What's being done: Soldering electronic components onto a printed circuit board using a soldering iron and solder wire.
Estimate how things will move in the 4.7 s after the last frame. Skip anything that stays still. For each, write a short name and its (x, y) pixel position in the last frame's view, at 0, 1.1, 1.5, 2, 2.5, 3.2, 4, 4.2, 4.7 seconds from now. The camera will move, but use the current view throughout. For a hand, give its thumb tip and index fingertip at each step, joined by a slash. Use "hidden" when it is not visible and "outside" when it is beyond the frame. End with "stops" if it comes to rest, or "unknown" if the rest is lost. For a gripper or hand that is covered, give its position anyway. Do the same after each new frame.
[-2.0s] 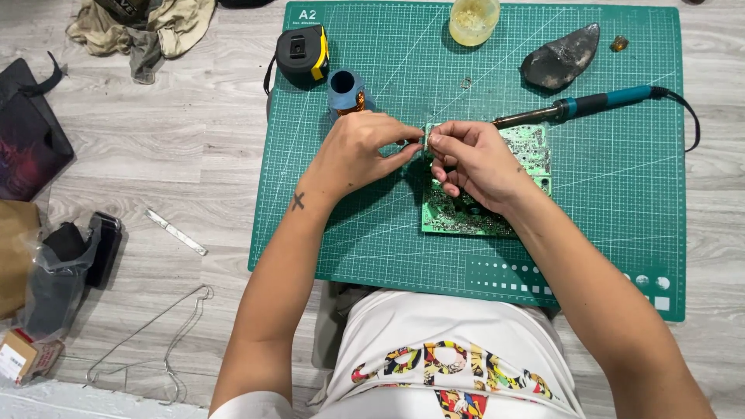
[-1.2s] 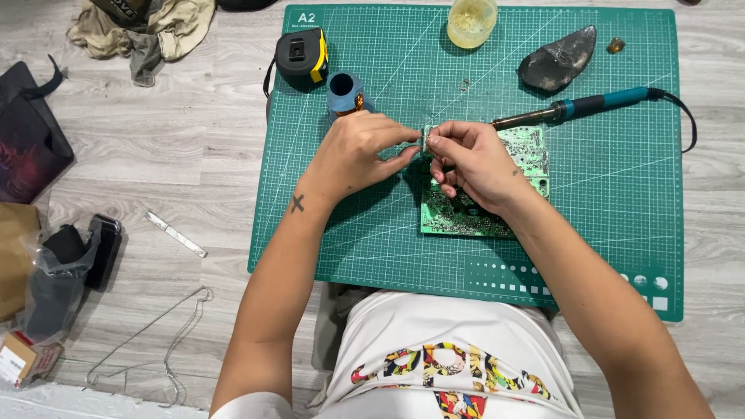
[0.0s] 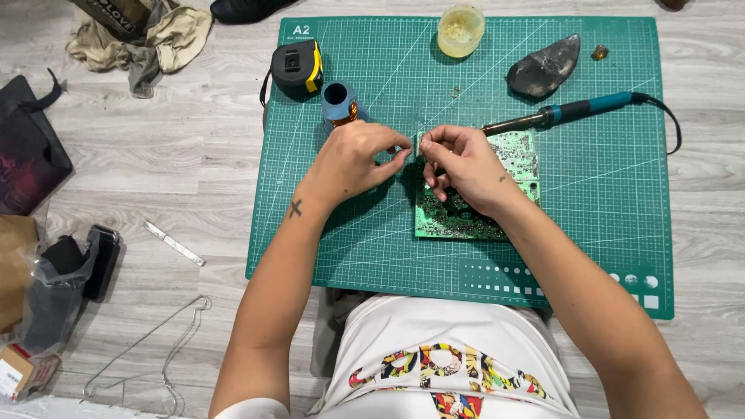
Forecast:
thin piece of wire: (417, 143) (418, 145) (418, 148) (414, 148) (412, 145) (413, 142) (427, 140) (426, 137) (429, 132)
left hand: (403, 149)/(407, 144) (405, 148)/(413, 143) (407, 148)/(414, 144) (406, 148)/(410, 148) (407, 142)/(407, 148) (406, 144)/(401, 135) (404, 145)/(409, 142) (406, 138)/(412, 135) (412, 136)/(416, 133)
right hand: (427, 144)/(422, 147) (425, 148)/(421, 155) (424, 149)/(419, 154) (419, 151)/(412, 148) (417, 152)/(412, 151) (422, 150)/(417, 148) (443, 137)/(446, 137) (440, 142)/(439, 138) (445, 135)/(443, 136)

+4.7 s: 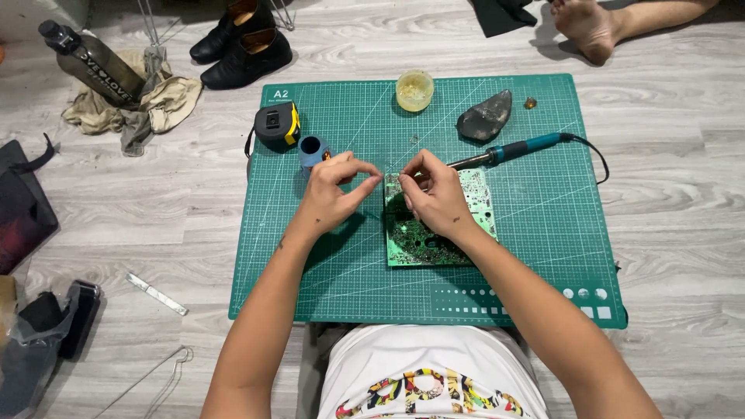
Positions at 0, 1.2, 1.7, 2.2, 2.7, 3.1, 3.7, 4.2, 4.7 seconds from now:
thin piece of wire: (391, 175) (402, 154) (385, 178) (385, 180) (389, 164) (390, 171) (394, 176) (400, 165) (401, 165)
left hand: (377, 179)/(380, 176) (364, 171)/(368, 172) (379, 182)/(383, 180) (377, 181)/(380, 181) (363, 172)/(365, 171) (373, 170)/(374, 171) (388, 181)/(388, 182) (376, 175)/(377, 177) (374, 177)/(374, 178)
right hand: (405, 176)/(403, 178) (437, 147)/(433, 146) (390, 184)/(388, 171) (394, 187)/(393, 167) (415, 167)/(423, 143) (406, 178)/(407, 148) (402, 177)/(398, 169) (419, 164)/(418, 151) (426, 155)/(428, 142)

